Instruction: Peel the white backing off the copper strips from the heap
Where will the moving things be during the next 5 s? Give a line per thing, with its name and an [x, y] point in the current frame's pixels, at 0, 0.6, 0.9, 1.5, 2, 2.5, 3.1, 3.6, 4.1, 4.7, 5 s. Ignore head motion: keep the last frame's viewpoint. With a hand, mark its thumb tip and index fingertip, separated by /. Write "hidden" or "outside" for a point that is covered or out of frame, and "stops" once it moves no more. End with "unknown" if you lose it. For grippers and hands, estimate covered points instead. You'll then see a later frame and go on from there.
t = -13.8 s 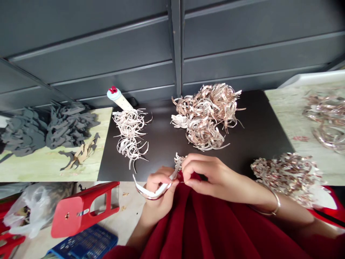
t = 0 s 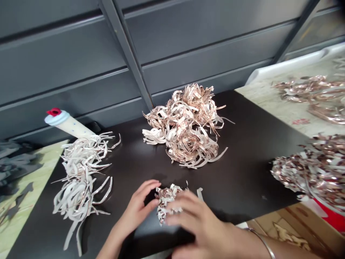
small clump of copper and white scraps: [169, 201] [172, 208] [269, 148] [277, 141] [284, 137] hidden hidden hidden hidden hidden hidden
long white-backed copper strip: hidden hidden hidden hidden hidden hidden hidden [174, 154] [168, 169] [156, 179] [157, 185]
left hand: [158, 196]/[160, 184] [148, 164]/[152, 163] [155, 167]/[158, 165] [156, 170]/[159, 169] [155, 171]/[160, 170] [160, 171]/[161, 169] [186, 167]/[182, 166] [160, 153]/[160, 153] [153, 166]/[151, 167] [145, 168]/[147, 176] [143, 167]/[142, 179]

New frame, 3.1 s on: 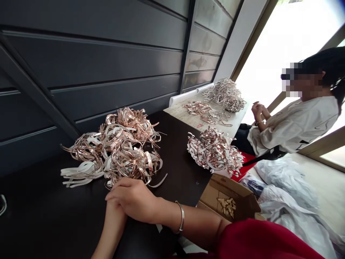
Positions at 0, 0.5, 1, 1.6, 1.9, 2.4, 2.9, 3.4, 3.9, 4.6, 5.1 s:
long white-backed copper strip: hidden [113, 189] [110, 213] [87, 243] [90, 251] [81, 241] outside outside outside outside outside
left hand: [132, 198]/[126, 199] [93, 197]/[91, 196] [84, 222]/[77, 227] [62, 236]/[68, 247] [57, 238]/outside [43, 248]/[80, 226] [104, 235]/[110, 246] [108, 238]/[116, 240] [114, 240]/[120, 248] [114, 241]/[121, 250] [109, 239]/[117, 247]
right hand: [117, 197]/[104, 203] [135, 182]/[133, 180] [127, 196]/[121, 199] [101, 238]/[103, 239] [112, 219]/[110, 222] [110, 227]/[110, 230] [111, 232]/[106, 237] [112, 232]/[113, 236] [118, 229]/[123, 238] [121, 230]/[128, 238] [117, 230]/[120, 236]

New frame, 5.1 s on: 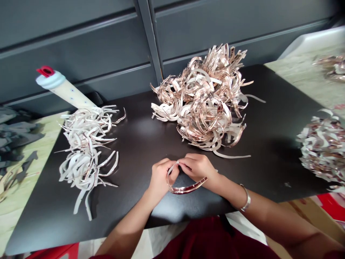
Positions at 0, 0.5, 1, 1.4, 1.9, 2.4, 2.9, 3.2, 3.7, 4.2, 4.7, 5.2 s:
long white-backed copper strip: [176, 191] [182, 198] [177, 192] [183, 196] [173, 187] [153, 177] [172, 153] [178, 154] [177, 146] [181, 150] [170, 161] [172, 162]
left hand: [177, 164]/[179, 172] [180, 170]/[180, 179] [177, 165]/[180, 172] [178, 169]/[180, 178] [175, 168]/[179, 175] [180, 166]/[182, 172] [183, 168]/[178, 175] [180, 168]/[179, 178] [172, 167]/[172, 174] [176, 165]/[172, 173] [182, 176]/[177, 160] [178, 183]/[175, 167]
right hand: [182, 162]/[181, 167] [185, 166]/[186, 172] [184, 162]/[181, 166] [185, 165]/[187, 172] [185, 165]/[185, 168] [180, 166]/[183, 169] [181, 167]/[183, 170] [185, 168]/[184, 170] [179, 164]/[180, 161] [181, 161]/[183, 162] [179, 170]/[173, 167] [184, 164]/[178, 159]

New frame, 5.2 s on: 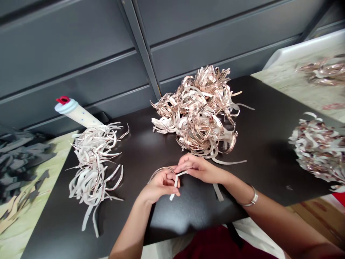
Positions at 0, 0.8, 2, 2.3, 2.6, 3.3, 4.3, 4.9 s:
long white-backed copper strip: [174, 172] [167, 171] [174, 175] [178, 172] [177, 174] [175, 171] [169, 167] [164, 169]
left hand: [180, 191]/[177, 176] [170, 184]/[170, 169] [175, 179]/[178, 181] [178, 179]/[182, 185] [176, 178]/[182, 180] [175, 176]/[177, 175] [165, 168]/[170, 167] [161, 167]/[164, 166]
right hand: [184, 173]/[178, 168] [187, 170]/[183, 167] [174, 187]/[177, 175] [175, 177]/[181, 178] [178, 170]/[181, 170] [180, 171]/[179, 159] [183, 166]/[174, 169] [184, 165]/[179, 168]

